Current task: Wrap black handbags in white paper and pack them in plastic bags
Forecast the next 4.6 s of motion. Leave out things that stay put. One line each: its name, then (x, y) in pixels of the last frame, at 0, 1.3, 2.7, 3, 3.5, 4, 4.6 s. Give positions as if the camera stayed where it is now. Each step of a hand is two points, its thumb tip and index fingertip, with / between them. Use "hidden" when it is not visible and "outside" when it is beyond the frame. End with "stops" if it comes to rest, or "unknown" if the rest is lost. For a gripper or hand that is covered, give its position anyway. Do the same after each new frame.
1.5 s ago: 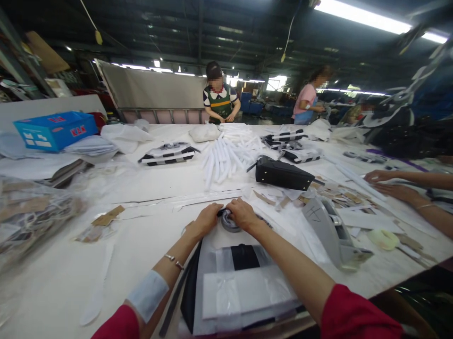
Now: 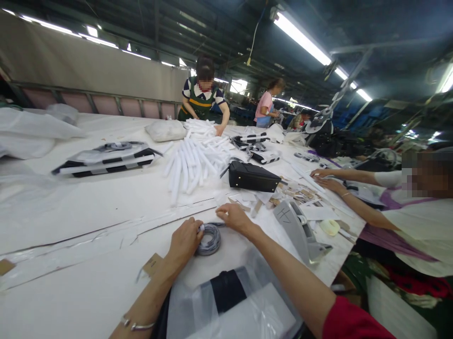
left hand: (200, 230)/(202, 227) (199, 230)/(202, 226) (203, 228)/(206, 225) (200, 233)/(206, 225) (202, 230)/(206, 227) (204, 228)/(209, 223) (204, 230)/(207, 220)
right hand: (219, 214)/(218, 215) (212, 236)/(210, 237) (213, 227)/(206, 228) (215, 226)/(207, 221) (211, 235)/(206, 220) (207, 222)/(207, 220) (204, 221)/(204, 219)

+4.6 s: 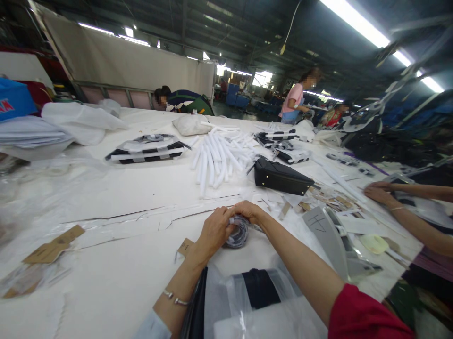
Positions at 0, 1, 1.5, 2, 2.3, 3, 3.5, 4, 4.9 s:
black handbag wrapped in white paper: (258, 303) (258, 303) (258, 311) (271, 331) outside outside (282, 336) outside outside
coiled strap in clear plastic: (236, 233) (232, 237) (235, 237) (246, 242) (248, 250) (253, 269) (265, 266) (265, 264) (264, 261)
left hand: (231, 225)/(235, 215) (226, 221)/(226, 222) (234, 219)/(230, 228) (247, 222)/(243, 229) (253, 235)/(248, 235) (275, 276)/(266, 263) (271, 284)/(260, 267) unknown
right hand: (231, 216)/(232, 213) (230, 227)/(229, 222) (238, 228)/(231, 227) (253, 236)/(243, 233) (254, 244)/(249, 247) (258, 269)/(257, 250) (279, 262)/(275, 241) unknown

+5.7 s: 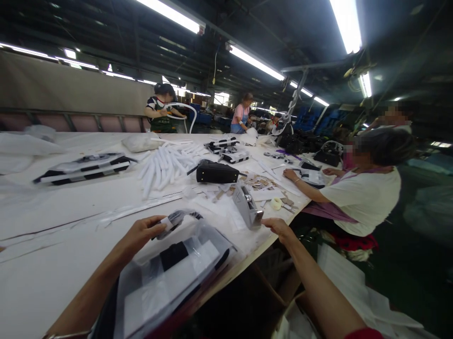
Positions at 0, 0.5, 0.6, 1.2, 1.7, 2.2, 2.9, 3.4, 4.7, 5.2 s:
black handbag wrapped in white paper: (171, 273) (174, 280) (177, 276) (170, 283) (169, 285) (173, 284) (175, 281) (176, 278) (164, 250) (167, 251)
coiled strap in clear plastic: (172, 222) (155, 229) (153, 229) (136, 240) (133, 241) (135, 239) (132, 235) (133, 220) stops
piece of clear tape: (260, 222) (259, 234) (257, 230) (160, 226) (155, 224) hidden hidden hidden hidden hidden
left hand: (168, 225)/(169, 221) (160, 228)/(167, 224) (158, 229)/(166, 225) (155, 231)/(163, 230) (153, 227)/(152, 232) (151, 227)/(154, 232) (149, 227)/(157, 211) (138, 216)/(133, 205) (124, 272)/(117, 241) (137, 301)/(132, 263)
right hand: (261, 219)/(262, 222) (260, 230)/(264, 234) (257, 229)/(259, 233) (162, 230)/(163, 232) (160, 225)/(160, 222) (160, 222)/(167, 214) (155, 229)/(147, 218) (164, 223)/(160, 202) (203, 242)/(207, 217) (198, 263)/(202, 238)

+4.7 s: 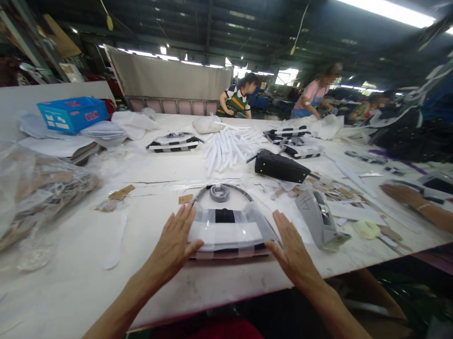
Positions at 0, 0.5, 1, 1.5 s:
coiled strap in clear plastic: (219, 193) (219, 193) (211, 197) (204, 193)
left hand: (199, 237)/(195, 209) (206, 264)/(204, 232) (185, 223)/(182, 215) (195, 233)/(189, 214)
right hand: (267, 241)/(273, 215) (261, 261)/(265, 236) (248, 250)/(245, 250) (236, 229)/(237, 233)

